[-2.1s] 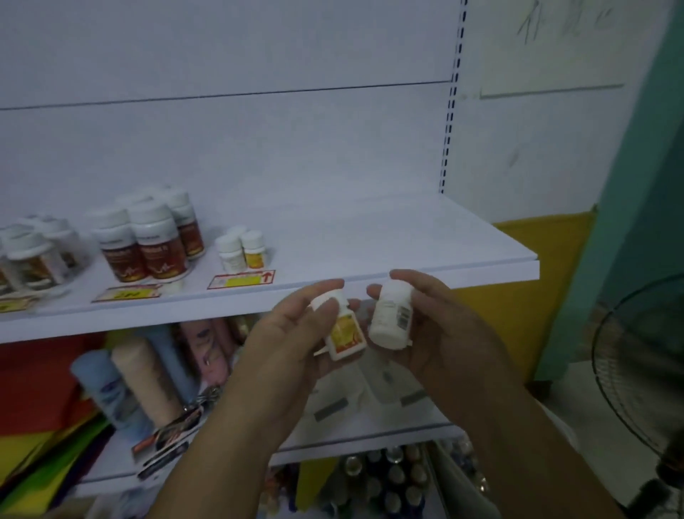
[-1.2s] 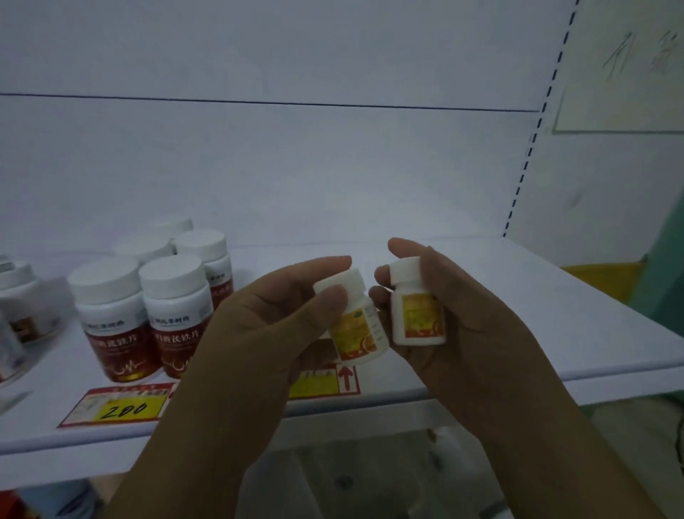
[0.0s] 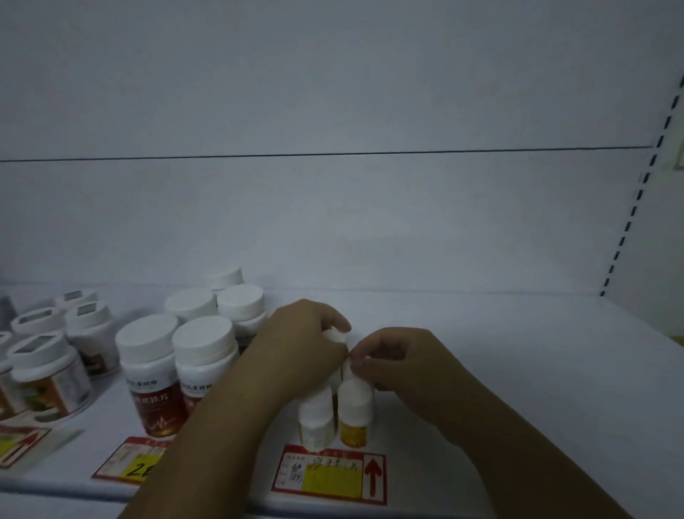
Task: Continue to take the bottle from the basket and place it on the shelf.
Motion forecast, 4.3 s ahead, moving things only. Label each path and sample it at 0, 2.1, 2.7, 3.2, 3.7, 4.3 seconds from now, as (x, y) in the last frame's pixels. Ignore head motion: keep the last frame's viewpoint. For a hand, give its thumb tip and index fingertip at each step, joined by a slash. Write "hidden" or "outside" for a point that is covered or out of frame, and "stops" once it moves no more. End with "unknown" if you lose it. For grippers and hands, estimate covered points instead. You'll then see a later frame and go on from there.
small white bottle with yellow label: (336, 340) hidden hidden hidden hidden (332, 356)
large white bottle with red label: (501, 489) (501, 489) (520, 508) outside hidden hidden
left hand: (340, 339)/(353, 320) outside/(489, 512) unknown
right hand: (350, 361)/(346, 360) outside unknown

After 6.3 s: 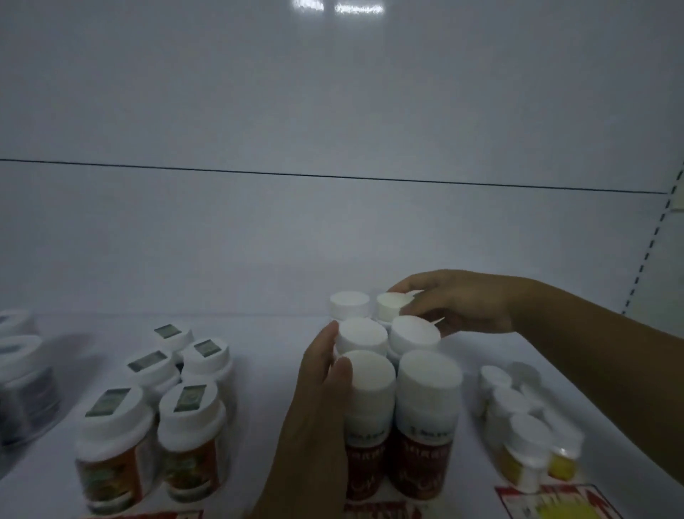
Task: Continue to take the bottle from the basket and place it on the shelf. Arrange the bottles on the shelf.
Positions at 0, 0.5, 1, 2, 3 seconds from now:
large white bottle with red label: (393, 308) (425, 332) hidden hidden hidden
right hand: (401, 315)/(386, 308) (389, 271)/(394, 247) outside/(17, 266) outside outside

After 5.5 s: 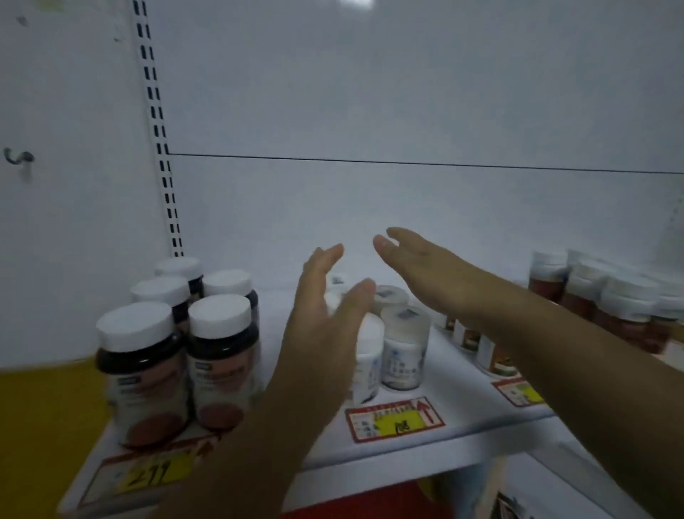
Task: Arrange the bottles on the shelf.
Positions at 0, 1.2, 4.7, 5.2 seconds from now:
white jar with pale blue label: (338, 285) (337, 287) hidden (360, 286)
left hand: (374, 270)/(352, 233) (342, 300)/(335, 283) unknown
right hand: (377, 232)/(381, 222) (324, 275)/(327, 283) unknown

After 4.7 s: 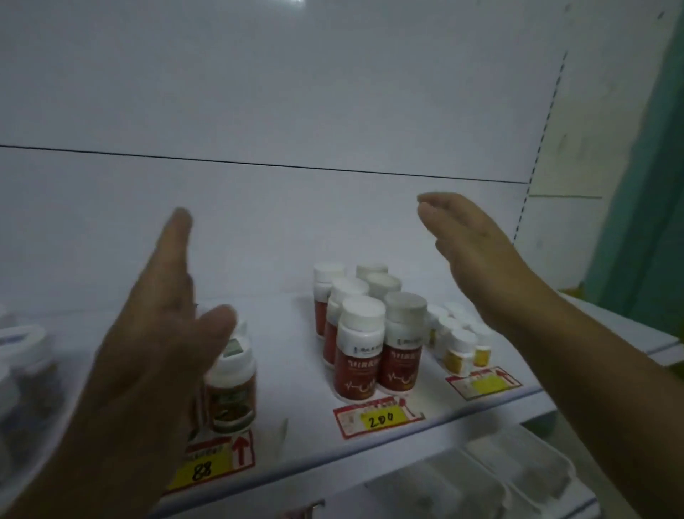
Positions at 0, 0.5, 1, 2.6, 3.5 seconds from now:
small white bottle with yellow label: (461, 352) (461, 352) (461, 352) (462, 344) (476, 341)
small white bottle with yellow label: (481, 346) (481, 346) (481, 346) (482, 344) (497, 344)
small white bottle with yellow label: (446, 335) (446, 335) (446, 335) (442, 325) (457, 324)
small white bottle with yellow label: (467, 324) hidden hidden (422, 327) (429, 324)
small white bottle with yellow label: (454, 314) hidden hidden (416, 313) (423, 312)
large white bottle with red label: (372, 272) (352, 272) (345, 277) (393, 272) (393, 272)

